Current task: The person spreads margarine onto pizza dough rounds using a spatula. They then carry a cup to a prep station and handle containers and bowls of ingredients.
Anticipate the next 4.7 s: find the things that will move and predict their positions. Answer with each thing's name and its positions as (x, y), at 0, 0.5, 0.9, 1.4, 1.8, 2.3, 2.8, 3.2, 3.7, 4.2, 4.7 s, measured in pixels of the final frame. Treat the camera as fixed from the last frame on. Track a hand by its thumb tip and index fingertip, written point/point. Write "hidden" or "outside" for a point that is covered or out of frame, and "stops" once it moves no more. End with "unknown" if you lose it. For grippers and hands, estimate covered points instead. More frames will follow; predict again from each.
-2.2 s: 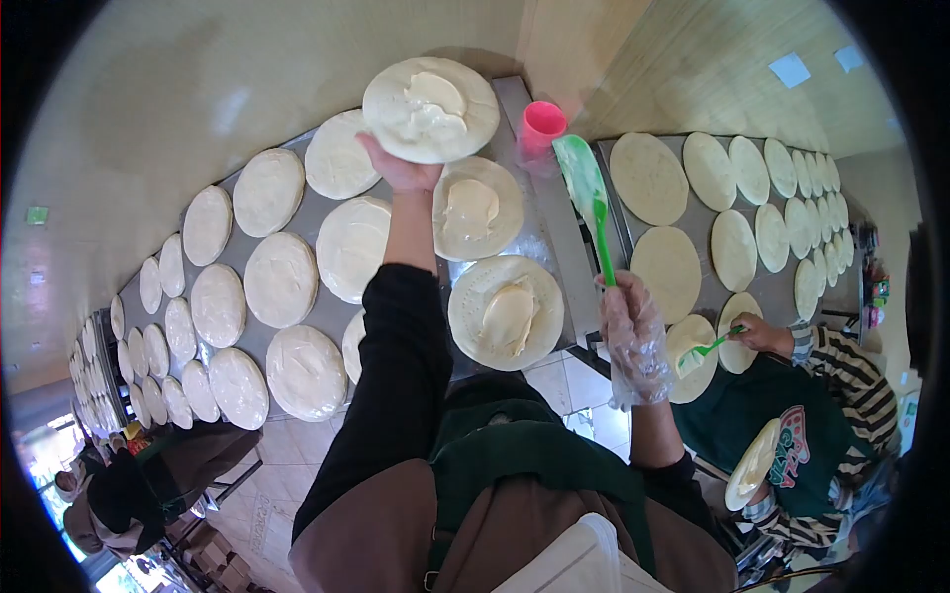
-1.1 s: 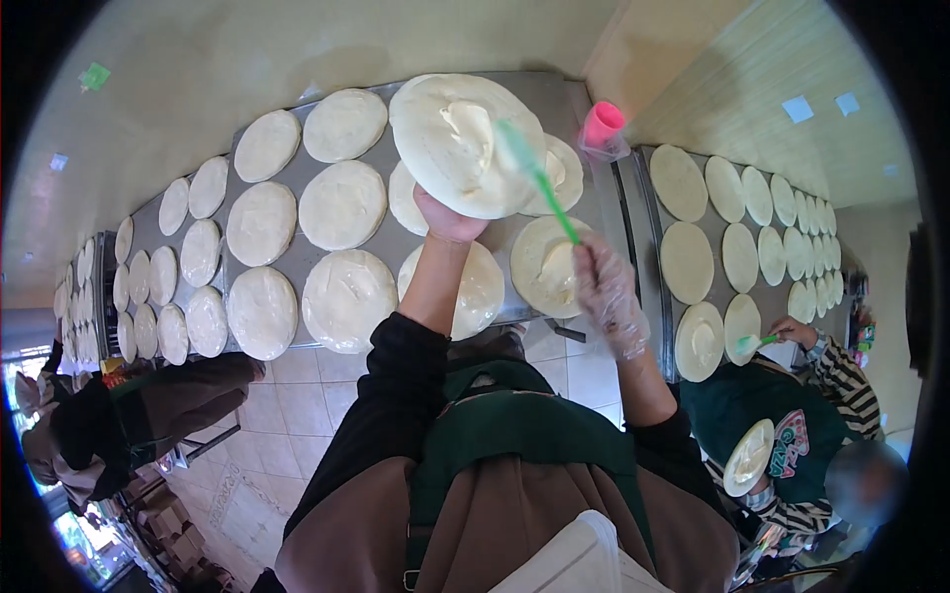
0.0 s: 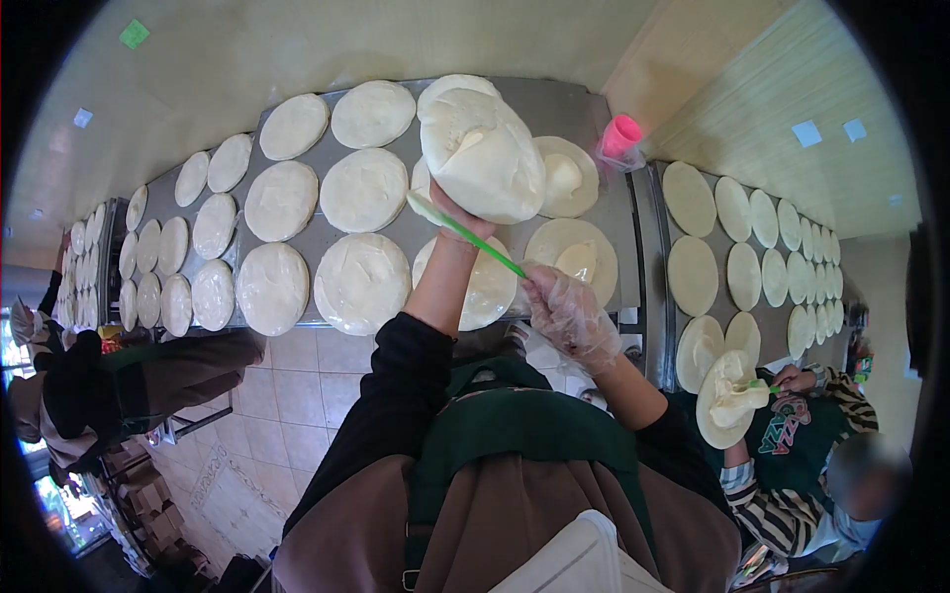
pizza dough round with margarine: (481, 154) (485, 162) (487, 165) (491, 162) (502, 168) (508, 176) (512, 180) (494, 175) (484, 165) (472, 155) (470, 150)
green spatula: (468, 234) (531, 207) (500, 187) (468, 200) (468, 207) (478, 206) (484, 186) (571, 175) (513, 233) (513, 257) (526, 256)
left hand: (437, 159)/(477, 132) (441, 162)/(476, 132) (435, 168)/(471, 139) (440, 160)/(479, 132) (446, 167)/(492, 145) (445, 173)/(493, 147) (455, 172)/(500, 148) (433, 170)/(476, 142) (425, 163)/(465, 135) (412, 152)/(456, 121) (415, 151)/(461, 118)
right hand: (535, 279)/(532, 268) (557, 269)/(560, 257) (540, 262)/(540, 251) (530, 257)/(530, 248) (535, 259)/(533, 243) (541, 256)/(538, 240) (538, 254)/(534, 238) (597, 243)/(596, 230) (563, 294)/(560, 277) (568, 302)/(566, 283) (579, 301)/(577, 284)

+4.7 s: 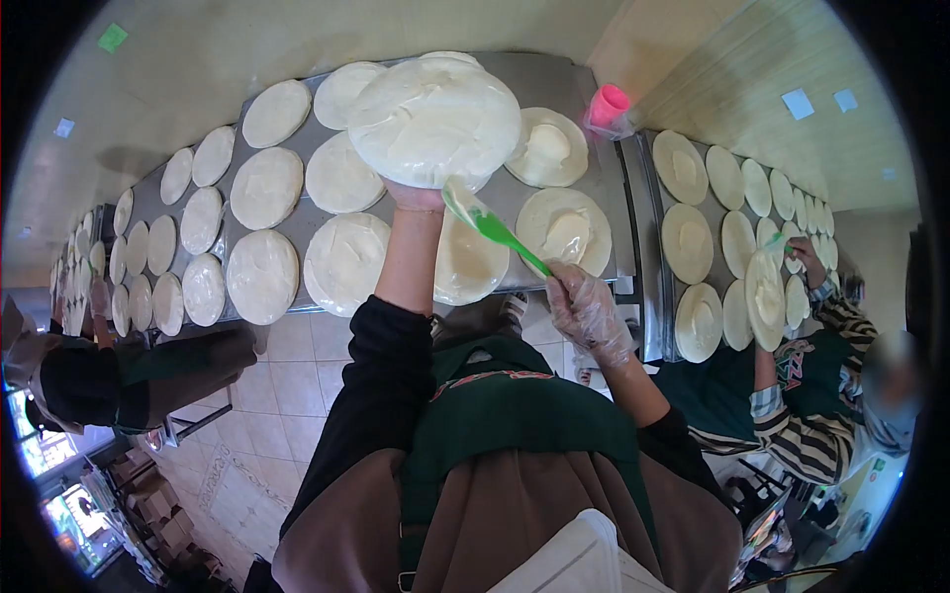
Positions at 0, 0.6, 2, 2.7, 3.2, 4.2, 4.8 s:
pizza dough round with margarine: (433, 125) (433, 124) (418, 142) (462, 132) (513, 143) (575, 199) (616, 211)
green spatula: (499, 233) (516, 212) (577, 173) (599, 185) (584, 134) (549, 222) (701, 283)
left hand: (376, 130)/(423, 93) (383, 133)/(431, 96) (366, 160)/(400, 122) (410, 141)/(448, 109) (465, 141)/(494, 116) (541, 172)/(582, 171) (567, 182)/(605, 171)
right hand: (557, 278)/(555, 260) (560, 277)/(558, 260) (598, 208)/(600, 210) (610, 209)/(596, 216) (613, 186)/(611, 180) (590, 298)/(593, 283) (696, 349)/(696, 341)

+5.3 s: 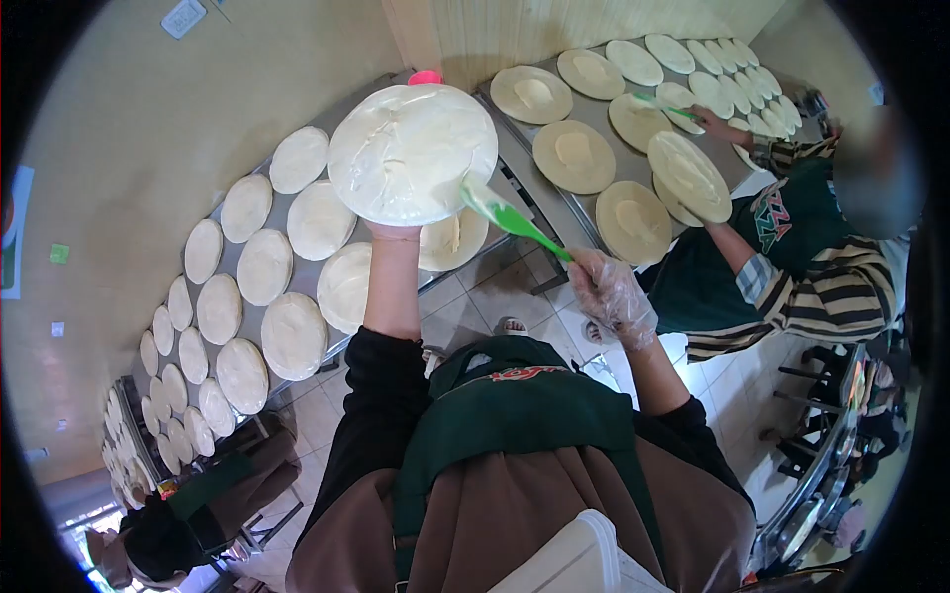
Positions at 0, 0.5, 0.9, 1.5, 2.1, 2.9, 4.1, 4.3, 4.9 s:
pizza dough round with margarine: (413, 154) (450, 131) (444, 109) (412, 117) (406, 137) (405, 135) (411, 122) (419, 119) (425, 117)
green spatula: (517, 222) (582, 134) (584, 165) (528, 159) (545, 161) (540, 192) (541, 188) (530, 161) (509, 187)
left hand: (347, 169)/(380, 132) (389, 118)/(434, 87) (401, 96)/(438, 70) (351, 125)/(383, 88) (344, 147)/(372, 113) (343, 151)/(374, 113) (352, 139)/(393, 92) (362, 132)/(402, 88) (382, 132)/(410, 95)
right hand: (574, 266)/(572, 252) (637, 190)/(634, 178) (640, 206)/(638, 192) (580, 211)/(579, 198) (603, 211)/(603, 197) (591, 225)/(588, 212) (590, 229)/(590, 218) (582, 212)/(580, 201) (567, 222)/(565, 213)

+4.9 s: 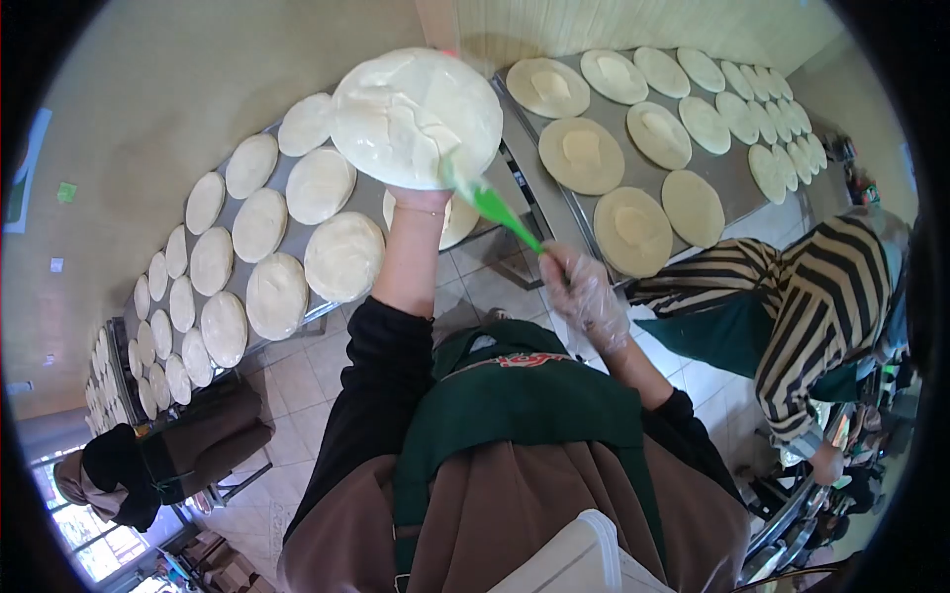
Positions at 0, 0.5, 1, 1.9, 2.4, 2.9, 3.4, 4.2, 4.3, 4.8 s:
pizza dough round with margarine: (416, 119) (458, 115) (456, 112) (560, 144) (615, 168) (646, 268) (627, 243) (514, 186) (504, 185) (467, 159)
green spatula: (494, 209) (511, 173) (549, 179) (644, 206) (662, 256) (656, 269) (661, 266) (509, 238) (538, 211) (473, 241)
left hand: (367, 131)/(404, 92) (410, 119)/(449, 87) (398, 122)/(445, 83) unknown
right hand: (549, 258)/(549, 247) (569, 238)/(575, 238) (589, 243)/(594, 239) (644, 288)/(649, 281) (639, 351)/(646, 341) (634, 360)/(644, 353) (646, 351)/(651, 345) (572, 300)/(572, 289) (582, 289)/(582, 278) (538, 291)/(536, 276)

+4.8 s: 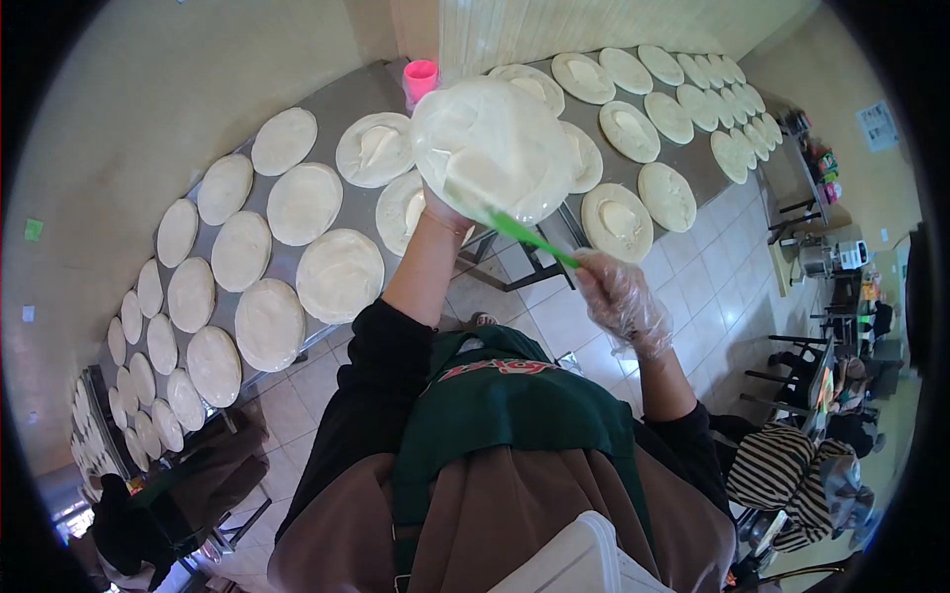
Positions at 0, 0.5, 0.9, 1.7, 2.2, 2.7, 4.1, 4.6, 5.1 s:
pizza dough round with margarine: (491, 153) (461, 131) (445, 123) (424, 115) (408, 120) (397, 127) (393, 134) (436, 151) (437, 158)
green spatula: (514, 228) (501, 230) (522, 216) (536, 178) (519, 191) (502, 189) (443, 220) (473, 122) (442, 159)
left hand: (432, 129)/(479, 112) (402, 123)/(450, 96) (387, 117)/(433, 84) (373, 120)/(422, 83) (349, 130)/(399, 89) (347, 135)/(397, 93) (348, 149)/(386, 115) (371, 149)/(413, 114) (370, 147)/(413, 112)
right hand: (582, 269)/(579, 255) (567, 273)/(566, 261) (569, 269)/(570, 260) (558, 252)/(559, 241) (544, 258)/(543, 246) (527, 264)/(525, 253) (496, 277)/(492, 268) (521, 188)/(523, 183) (511, 215)/(512, 207)

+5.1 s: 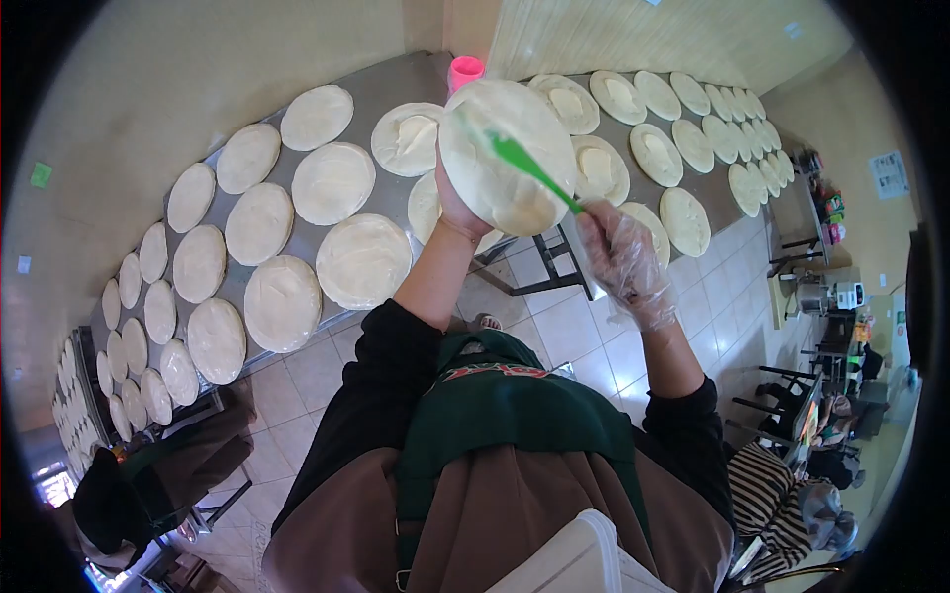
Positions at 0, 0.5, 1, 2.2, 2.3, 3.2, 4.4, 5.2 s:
pizza dough round with margarine: (506, 157) (494, 144) (489, 143) (432, 131) (420, 130) (403, 119) (423, 111) (432, 114)
green spatula: (521, 160) (549, 159) (490, 214) (463, 204) (438, 222) (421, 182) (467, 177) (515, 188)
left hand: (439, 134)/(489, 109) (435, 129)/(476, 104) (433, 128)/(480, 101) (375, 127)/(417, 91) (367, 129)/(406, 92) (355, 127)/(395, 92) (362, 116)/(408, 83) (370, 114)/(410, 80)
right hand: (581, 225)/(581, 217) (586, 233)/(587, 226) (555, 262)/(553, 251) (515, 262)/(517, 253) (500, 273)/(502, 263) (473, 248)/(475, 239) (508, 246)/(513, 242) (519, 253)/(518, 247)

